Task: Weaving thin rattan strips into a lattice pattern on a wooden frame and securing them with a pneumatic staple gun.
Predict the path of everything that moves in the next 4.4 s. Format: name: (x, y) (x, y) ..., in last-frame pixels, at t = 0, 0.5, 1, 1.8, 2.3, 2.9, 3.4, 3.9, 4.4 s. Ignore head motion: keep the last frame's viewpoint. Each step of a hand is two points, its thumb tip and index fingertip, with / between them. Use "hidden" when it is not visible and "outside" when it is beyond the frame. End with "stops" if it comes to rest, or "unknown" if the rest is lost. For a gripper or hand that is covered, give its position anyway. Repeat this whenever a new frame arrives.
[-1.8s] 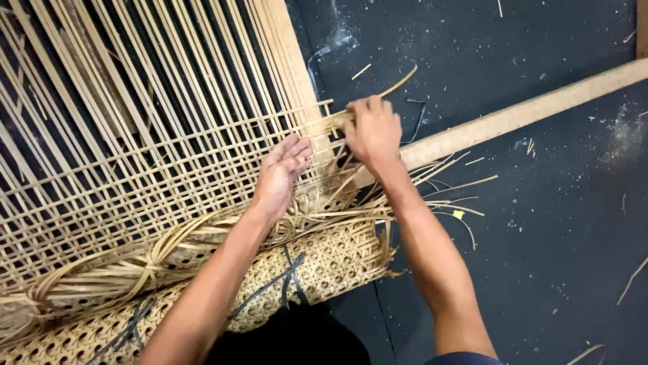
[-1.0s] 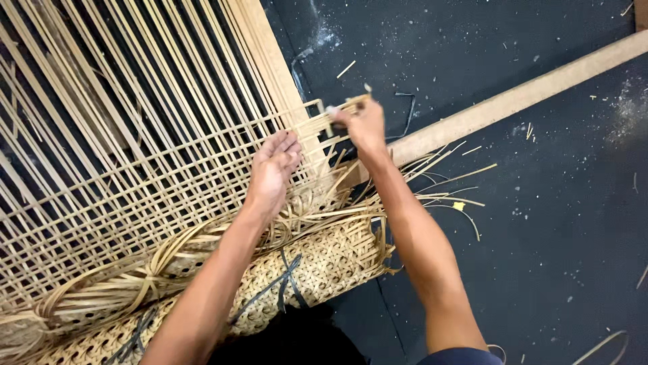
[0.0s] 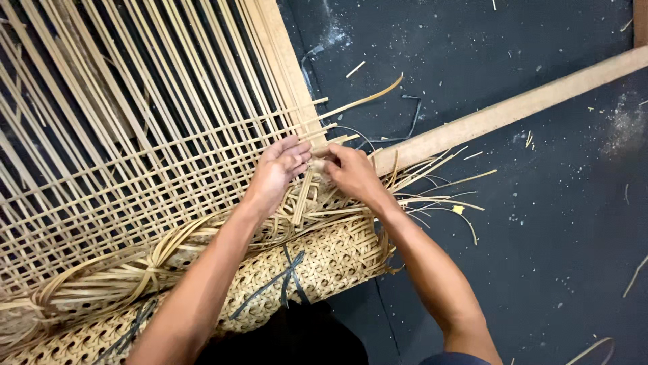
short flat rattan weaving tool: (303, 196) (314, 169) hidden hidden hidden hidden hidden hidden hidden
long thin rattan strip: (208, 153) (208, 153) (208, 153) (200, 156) (181, 161) (195, 160) stops
left hand: (300, 159)/(296, 137) (295, 148)/(292, 124) (276, 135)/(281, 118) (278, 144)/(291, 124) (276, 140)/(290, 124) outside outside unknown
right hand: (322, 171)/(313, 162) (332, 154)/(336, 151) (324, 117)/(324, 107) (318, 113)/(315, 116) (319, 111)/(321, 118) (312, 146)/(305, 124) (135, 246)/(110, 225) (53, 278)/(58, 262) outside

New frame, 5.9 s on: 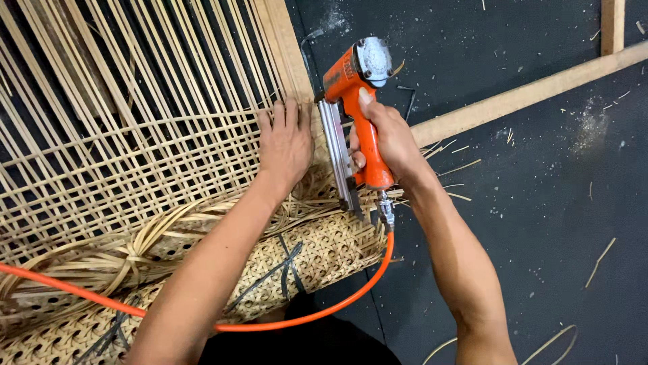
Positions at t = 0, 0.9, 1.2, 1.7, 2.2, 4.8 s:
orange pneumatic staple gun: (359, 112) (351, 106) (348, 102) (389, 135) (227, 258) (199, 248)
orange air hose: (218, 327) (240, 309) (255, 299) (210, 312) outside outside
left hand: (308, 132)/(302, 107) (306, 135)/(300, 109) (302, 132)/(300, 110) (228, 266)/(210, 280) outside unknown
right hand: (363, 95)/(351, 147) (350, 93)/(353, 141) (341, 96)/(354, 137) (389, 146)/(390, 146) (257, 270)/(258, 253) (152, 155)/(134, 147)

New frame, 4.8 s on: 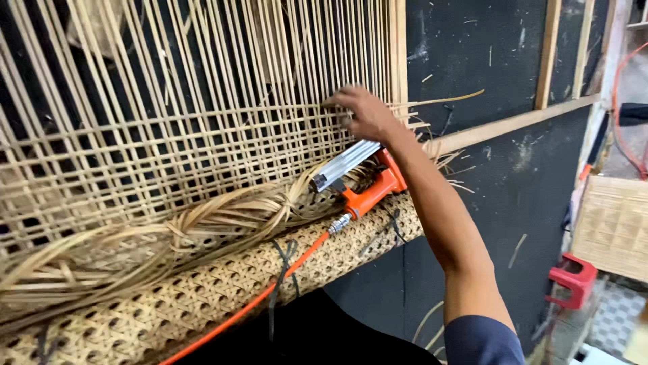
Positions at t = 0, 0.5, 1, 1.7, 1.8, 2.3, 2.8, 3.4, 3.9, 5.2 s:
long thin rattan strip: (218, 120) (188, 128) (203, 132) (179, 139) (182, 140) (154, 150) (124, 164) (121, 169) (115, 173) (111, 163)
right hand: (341, 117)/(325, 108) (307, 113)/(289, 107) (269, 117)/(284, 121) (121, 156)/(86, 137) (117, 159)/(67, 138) outside outside outside outside outside

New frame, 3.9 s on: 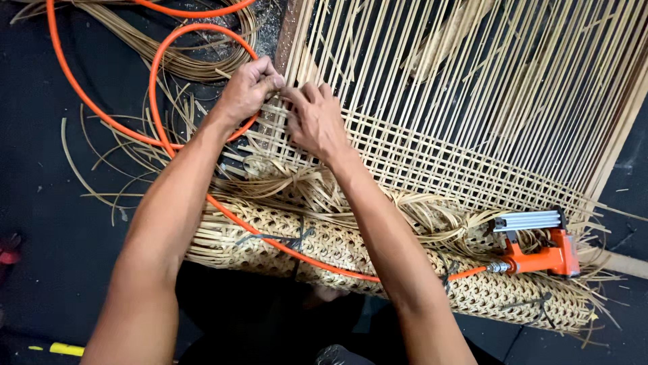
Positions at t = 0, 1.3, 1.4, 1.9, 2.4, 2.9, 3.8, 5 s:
orange pneumatic staple gun: (537, 247) (537, 247) (537, 247) (552, 241) (592, 262) (314, 77) (230, 89) hidden
long thin rattan strip: (430, 141) (421, 139) (423, 143) (406, 143) (402, 144) (417, 146) (426, 136) (437, 130)
orange air hose: (221, 208) (221, 208) (221, 208) (221, 208) (274, 251) (270, 261) (284, 245) hidden
left hand: (281, 81)/(275, 86) (262, 82)/(257, 88) (267, 80)/(263, 85) (262, 88)/(265, 80) (260, 87)/(259, 91) (257, 87)/(254, 93) (254, 90)/(252, 79) (261, 90)/(256, 79)
right hand: (295, 115)/(284, 90) (288, 125)/(278, 94) (290, 126)/(281, 95) (552, 239)/(558, 246) (557, 263)/(588, 266) (320, 60)/(319, 70) (197, 65)/(227, 88) unknown

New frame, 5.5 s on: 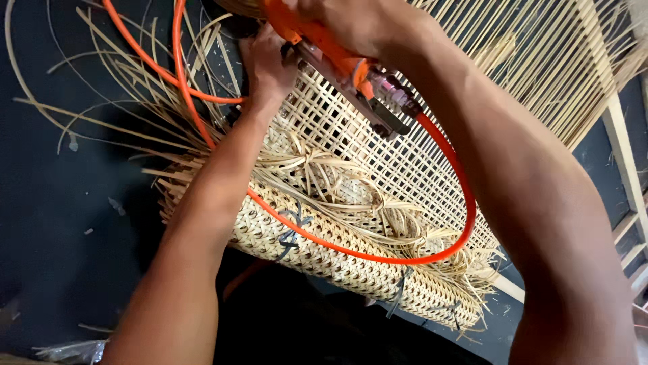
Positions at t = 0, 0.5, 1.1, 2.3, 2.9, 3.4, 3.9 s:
long thin rattan strip: (415, 142) (409, 154) stops
orange air hose: hidden hidden (191, 63) (273, 76) stops
left hand: (298, 48)/(296, 54) (280, 16)/(278, 10) outside (287, 31)/outside unknown

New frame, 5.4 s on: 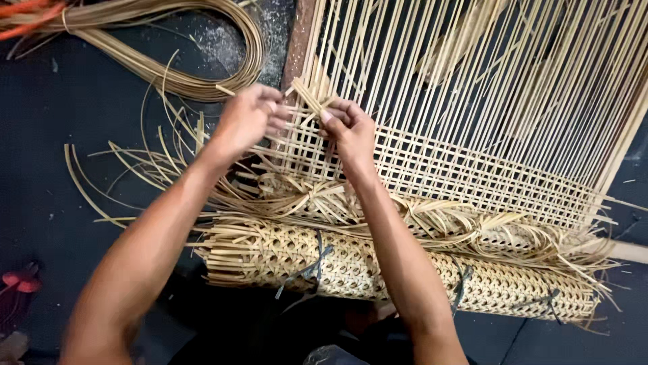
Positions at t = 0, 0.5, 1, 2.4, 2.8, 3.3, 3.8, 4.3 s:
short flat rattan weaving tool: (308, 98) (266, 74) (273, 85) (315, 89) (331, 104) (346, 123) (334, 98) (335, 100)
left hand: (278, 106)/(285, 98) (262, 93)/(271, 95) (274, 107)/(280, 112) (299, 88)/(299, 94) (311, 101)/(307, 107) (324, 132)/(318, 133) (313, 92)/(309, 98) (315, 90)/(308, 100)
right hand: (325, 117)/(329, 104) (325, 112)/(308, 108) (324, 118)/(304, 108) (339, 119)/(336, 118) (350, 131)/(339, 124) (366, 146)/(355, 141) (349, 119)/(338, 111) (352, 128)/(333, 118)

